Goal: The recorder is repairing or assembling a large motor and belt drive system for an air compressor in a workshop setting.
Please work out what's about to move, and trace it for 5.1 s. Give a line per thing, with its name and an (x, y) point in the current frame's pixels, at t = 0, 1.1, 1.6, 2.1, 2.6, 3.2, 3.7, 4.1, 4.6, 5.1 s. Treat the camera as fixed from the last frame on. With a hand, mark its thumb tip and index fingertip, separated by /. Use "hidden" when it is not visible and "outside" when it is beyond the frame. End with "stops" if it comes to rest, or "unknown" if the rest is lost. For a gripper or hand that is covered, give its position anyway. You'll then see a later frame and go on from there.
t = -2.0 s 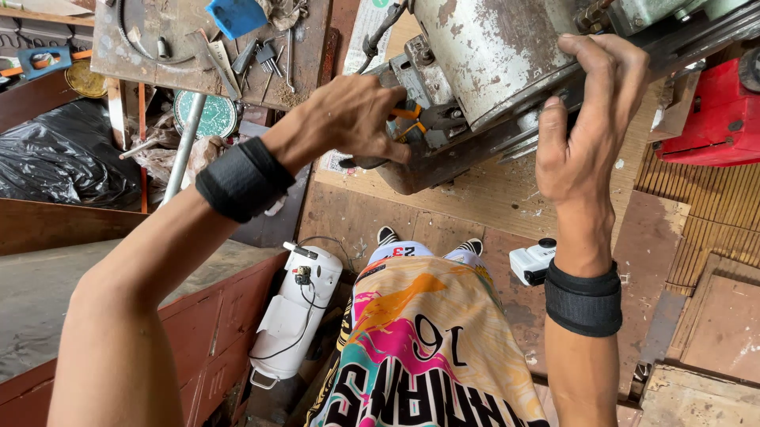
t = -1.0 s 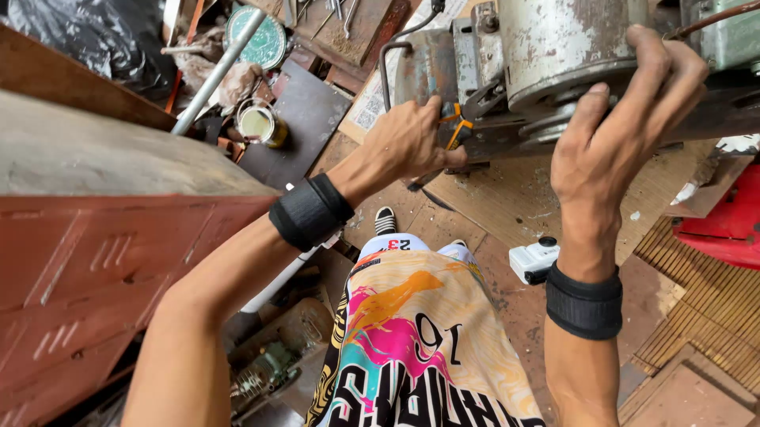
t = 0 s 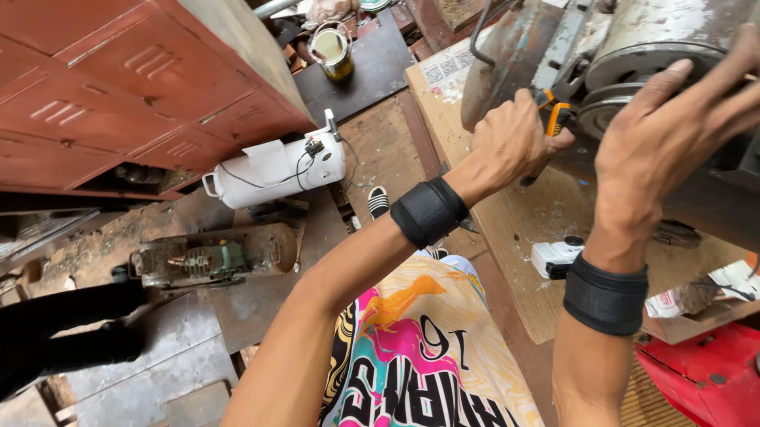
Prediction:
orange and black pliers: (555, 111) (527, 91) (525, 78) (535, 70) (546, 64) (543, 77) (534, 66) (528, 73) (526, 76) (525, 65)
left hand: (574, 134)/(522, 114) (511, 104)/(508, 92) (515, 74)/(519, 56) (537, 69)/(540, 60) (475, 98)/(564, 37) (483, 89)/(545, 46) (484, 91)/(525, 36) (494, 109)/(506, 58) (490, 118)/(509, 46) (487, 103)/(513, 41)
right hand: (683, 80)/(737, 41) (698, 98)/(747, 64) (563, 110)/(568, 102) (500, 95)/(519, 66) (527, 92)/(534, 57) (714, 145)/(733, 124) (720, 43)/(748, 17) (706, 46)/(736, 20) (702, 50)/(730, 23) (705, 41)/(736, 14)

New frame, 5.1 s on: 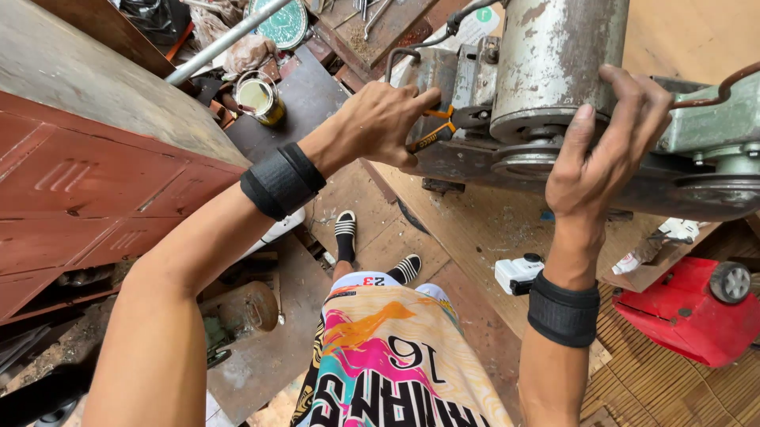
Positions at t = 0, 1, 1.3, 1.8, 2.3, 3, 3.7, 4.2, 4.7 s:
orange and black pliers: (443, 123) (477, 157) (492, 158) (457, 149) (445, 133) (450, 119) (456, 124) (461, 124) (455, 134)
left hand: (419, 164)/(425, 103) (492, 199)/(450, 156) (527, 202)/(471, 168) (464, 176)/(434, 151) (438, 170)/(423, 125) (429, 128)/(424, 107) (431, 142)/(431, 106) (439, 151)/(432, 110) (439, 163)/(424, 125)
right hand: (583, 108)/(601, 79) (596, 107)/(611, 74) (601, 105)/(611, 76) (593, 100)/(600, 73) (600, 112)/(611, 79) (603, 127)/(620, 100) (591, 101)/(623, 94) (597, 97)/(629, 87) (593, 114)/(623, 96)

